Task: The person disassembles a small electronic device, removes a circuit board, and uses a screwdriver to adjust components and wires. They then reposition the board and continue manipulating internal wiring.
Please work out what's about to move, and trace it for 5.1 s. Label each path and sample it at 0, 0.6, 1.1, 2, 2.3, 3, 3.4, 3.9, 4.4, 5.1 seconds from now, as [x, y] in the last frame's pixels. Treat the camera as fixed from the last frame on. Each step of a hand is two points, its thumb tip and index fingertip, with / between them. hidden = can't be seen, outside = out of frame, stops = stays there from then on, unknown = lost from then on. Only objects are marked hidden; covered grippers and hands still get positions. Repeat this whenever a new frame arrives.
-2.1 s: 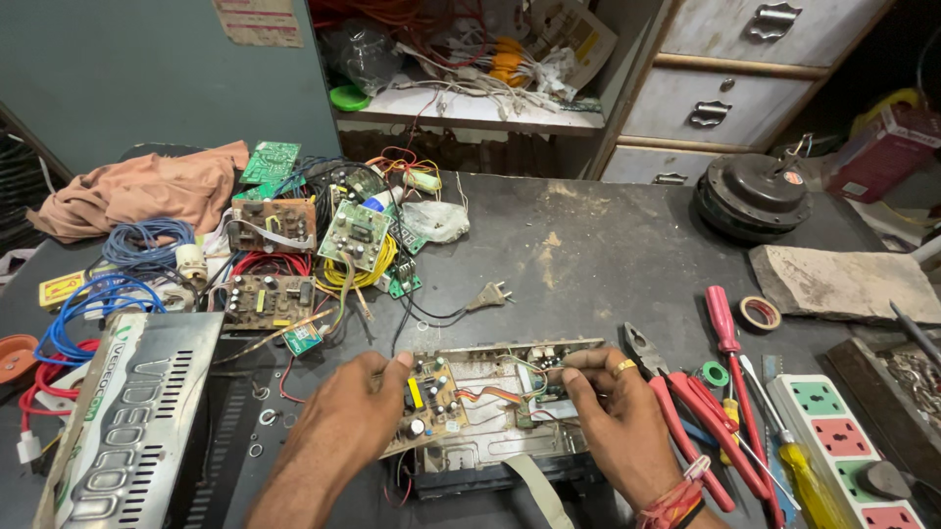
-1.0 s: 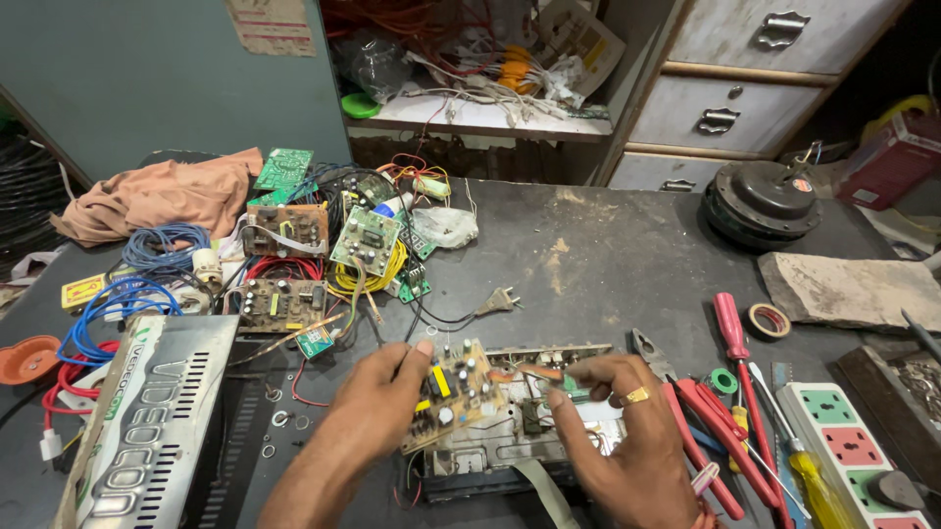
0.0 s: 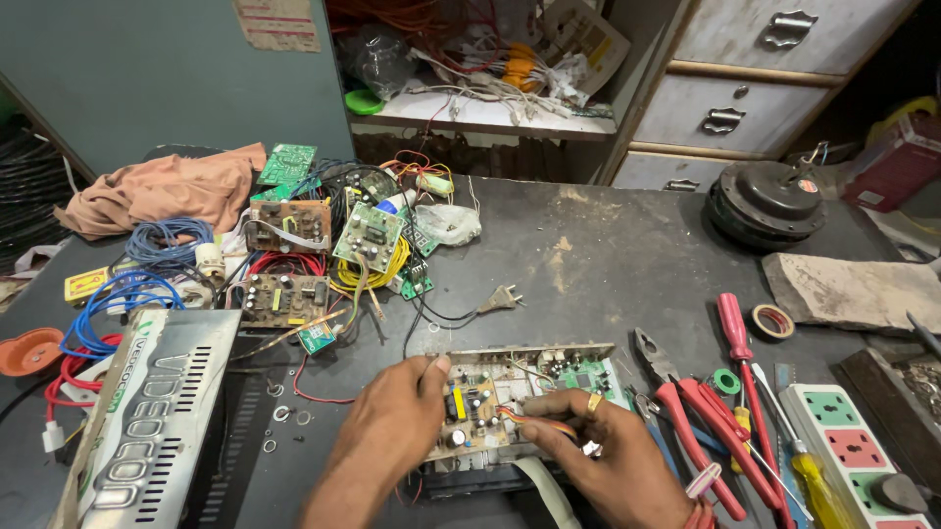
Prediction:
brown circuit board with yellow components: [470, 407] [484, 393] [485, 392] [486, 392] [484, 392] [483, 393] [488, 394] [482, 399] [482, 402] [492, 406]
open metal device chassis: [518, 419] [518, 419] [518, 419] [518, 419] [518, 419] [518, 419] [518, 419] [530, 419] [531, 420] [541, 424]
left hand: [448, 360]/[433, 377] [479, 438]/[469, 353] [477, 435]/[470, 352] [477, 438]/[469, 356] [475, 436]/[469, 357] [475, 439]/[468, 358] [474, 437]/[470, 359] [450, 436]/[446, 356] [443, 436]/[424, 388] [446, 425]/[427, 383]
right hand: [533, 434]/[524, 411] [551, 412]/[549, 393] [549, 412]/[548, 397] [552, 416]/[547, 396] [548, 415]/[547, 398] [547, 414]/[547, 395] [544, 426]/[528, 384] [546, 431]/[541, 388] [549, 423]/[543, 385] [532, 444]/[517, 392]

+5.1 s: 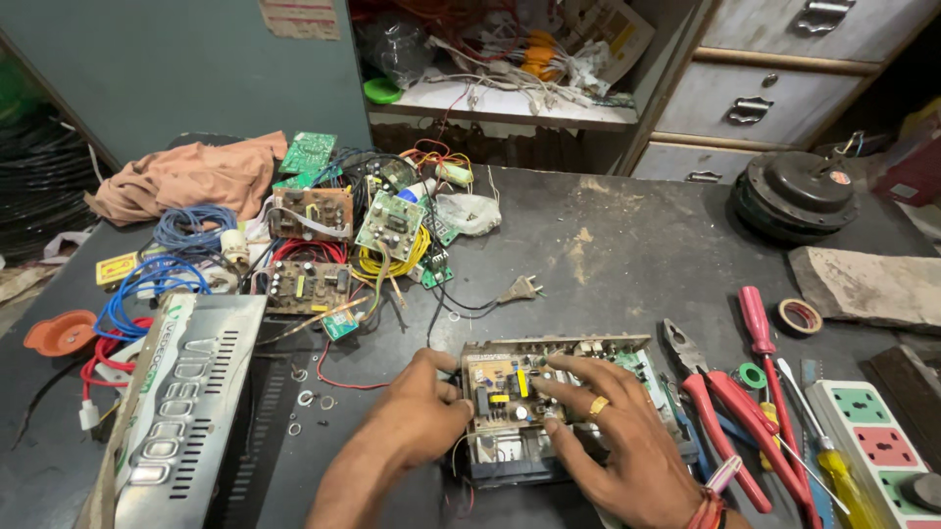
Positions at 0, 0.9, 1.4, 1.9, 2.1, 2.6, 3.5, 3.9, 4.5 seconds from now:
brown circuit board with yellow components: [512, 391] [506, 389] [521, 390] [524, 388] [522, 389] [524, 389] [527, 389] [527, 389] [532, 383]
open metal device chassis: [566, 408] [561, 405] [576, 406] [584, 408] [585, 407] stops
red-handled pliers: [712, 401] [712, 391] [730, 350] [742, 374] stops
small green spool: [751, 376] [761, 361] [764, 355] stops
left hand: [464, 409]/[445, 367] [455, 403]/[446, 366] [472, 404]/[463, 370] [486, 403]/[480, 375] [485, 404]/[479, 378] [488, 405]/[482, 376] [487, 404]/[477, 373] [489, 404]/[481, 375] [488, 422]/[477, 382]
right hand: [553, 430]/[539, 378] [672, 418]/[661, 354] [693, 352]/[694, 316] [550, 431]/[533, 374] [548, 435]/[530, 381] [551, 435]/[536, 384] [552, 434]/[540, 384] [552, 432]/[540, 383] [554, 427]/[545, 377]

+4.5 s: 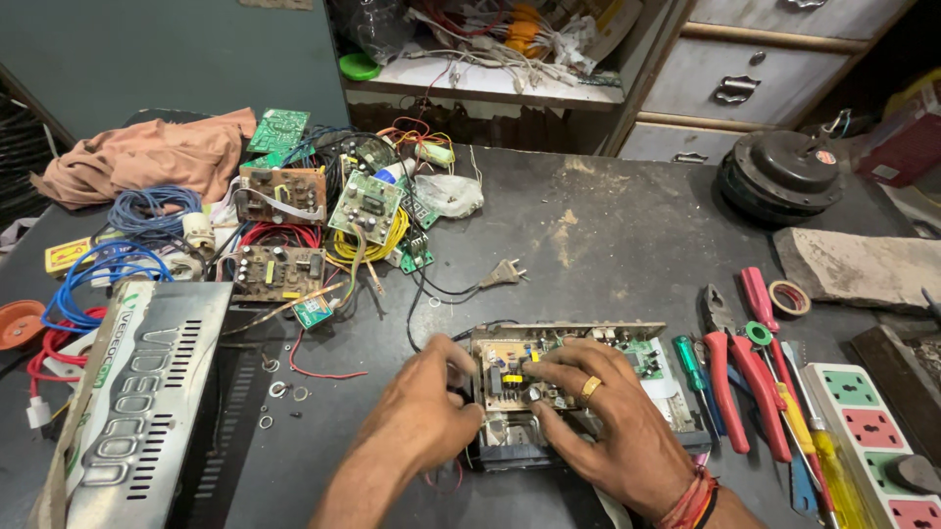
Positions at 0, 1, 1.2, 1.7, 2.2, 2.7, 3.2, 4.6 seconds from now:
left hand: [473, 413]/[461, 372] [477, 403]/[482, 382] [479, 402]/[482, 377] [478, 398]/[482, 380] [489, 403]/[488, 384] [485, 396]/[483, 385] [484, 394]/[481, 370] [489, 387]/[487, 356]
right hand: [540, 417]/[531, 365] [548, 405]/[542, 360] [547, 406]/[541, 362] [548, 403]/[542, 359] [549, 407]/[543, 363] [549, 405]/[542, 361] [550, 405]/[543, 362] [546, 397]/[540, 354]

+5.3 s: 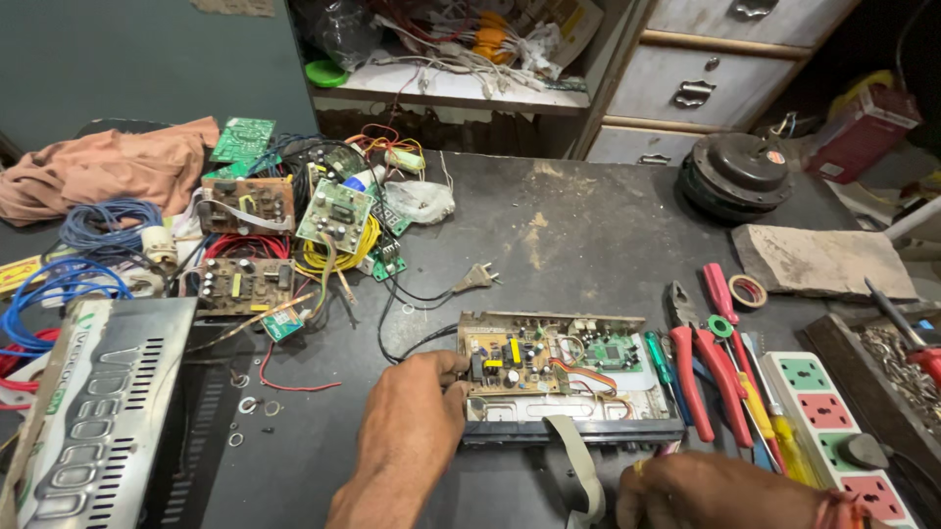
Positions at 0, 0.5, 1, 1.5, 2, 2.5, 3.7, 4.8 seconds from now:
green-handled screwdriver: [659, 361] [659, 361] [672, 317] [570, 383] [549, 396] [549, 398] [554, 400] [542, 420]
left hand: [462, 387]/[460, 362] [461, 389]/[459, 363] [455, 387]/[455, 361] [455, 385]/[451, 361] [458, 388]/[452, 363] [460, 389]/[456, 363] [454, 385]/[454, 360] [441, 385]/[457, 373]
right hand: [636, 504]/[622, 521] [666, 380]/[676, 373] [672, 339]/[687, 335] [568, 391]/[566, 378] [532, 400]/[550, 404] [531, 401]/[547, 405] [531, 402]/[549, 405] [519, 425]/[535, 416]

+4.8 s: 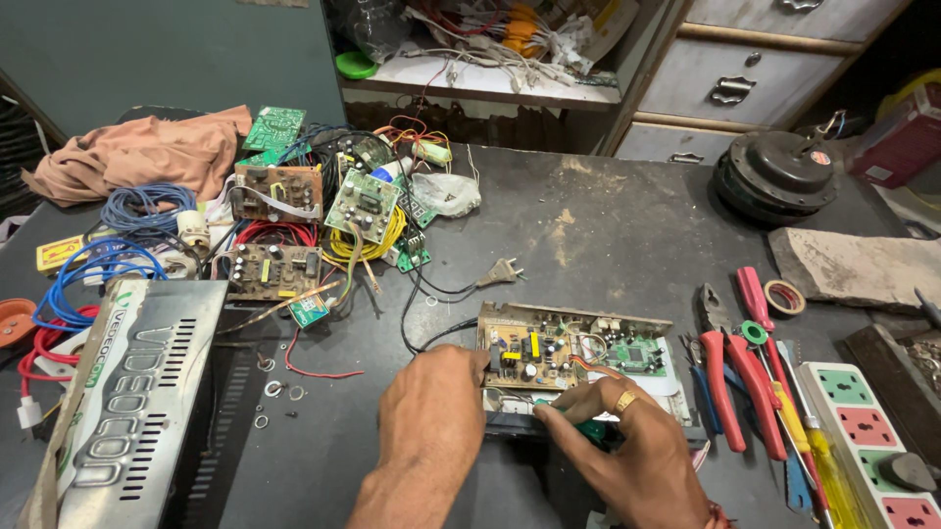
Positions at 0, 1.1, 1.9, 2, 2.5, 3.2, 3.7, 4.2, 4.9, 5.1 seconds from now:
brown circuit board with yellow components: [528, 354] [525, 352] [505, 363] [505, 368] [537, 392] [545, 390] [541, 393] [539, 391] [533, 382] [532, 384]
open metal device chassis: [582, 373] [578, 369] [544, 356] [537, 348] [560, 360] [565, 360] [563, 360] stops
green-handled screwdriver: [576, 422] [594, 390] [636, 383] [638, 365] [716, 357] [570, 506] [585, 525] [648, 516] [643, 412] [625, 415]
left hand: [470, 381]/[485, 369] [465, 376]/[477, 350] [488, 415]/[433, 362] [485, 429]/[432, 381] [522, 424]/[514, 375] [531, 434]/[534, 403] [523, 440]/[529, 412] [520, 432]/[529, 412] [537, 433]/[524, 397] [531, 435]/[516, 396]
right hand: [549, 425]/[566, 417] [575, 401]/[575, 377] [620, 386]/[622, 381] [623, 368]/[618, 354] [695, 380]/[691, 355] outside/[565, 514] [577, 508]/[577, 485] [618, 493]/[614, 463] [623, 419]/[623, 396] [601, 417]/[611, 394]

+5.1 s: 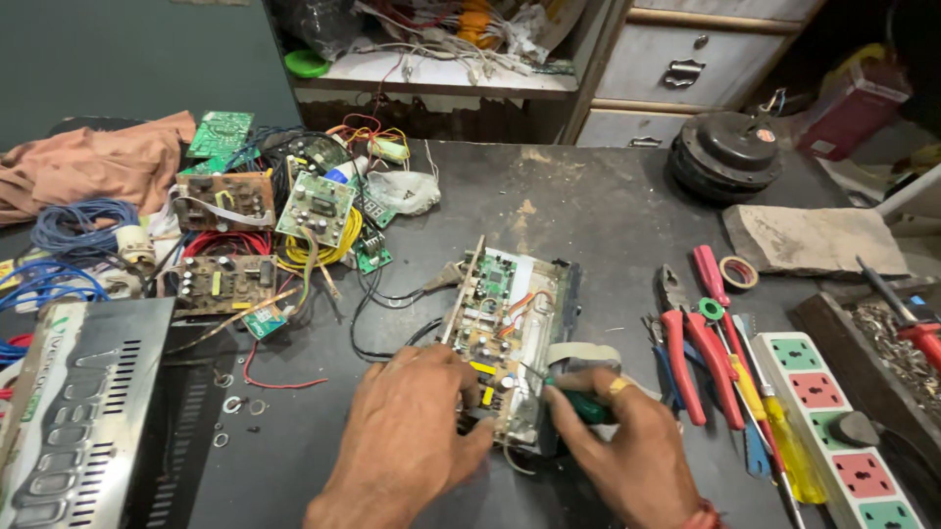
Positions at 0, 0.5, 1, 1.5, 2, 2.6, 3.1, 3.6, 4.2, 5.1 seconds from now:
brown circuit board with yellow components: [484, 379] [474, 372] [473, 374] [476, 373] [471, 373] [473, 375] [462, 379] [459, 378] [463, 375] [489, 388]
green-handled screwdriver: [578, 401] [557, 403] [553, 410] [551, 405] [562, 386] [562, 389] [561, 384] [555, 391] [585, 376] [622, 357]
left hand: [485, 429]/[469, 392] [479, 416]/[452, 389] [478, 420]/[450, 382] [476, 431]/[473, 344] [473, 428]/[469, 343] [468, 424]/[471, 351] [454, 424]/[464, 351] [448, 421]/[458, 348] [400, 384]/[405, 373] [446, 441]/[427, 400]
right hand: [555, 405]/[564, 382] [537, 408]/[544, 389] [531, 410]/[541, 392] [528, 404]/[539, 385] [539, 390]/[546, 363] [543, 399]/[542, 364] [543, 396]/[542, 367] [532, 403]/[530, 374] [492, 429]/[480, 395] [584, 346]/[609, 332]

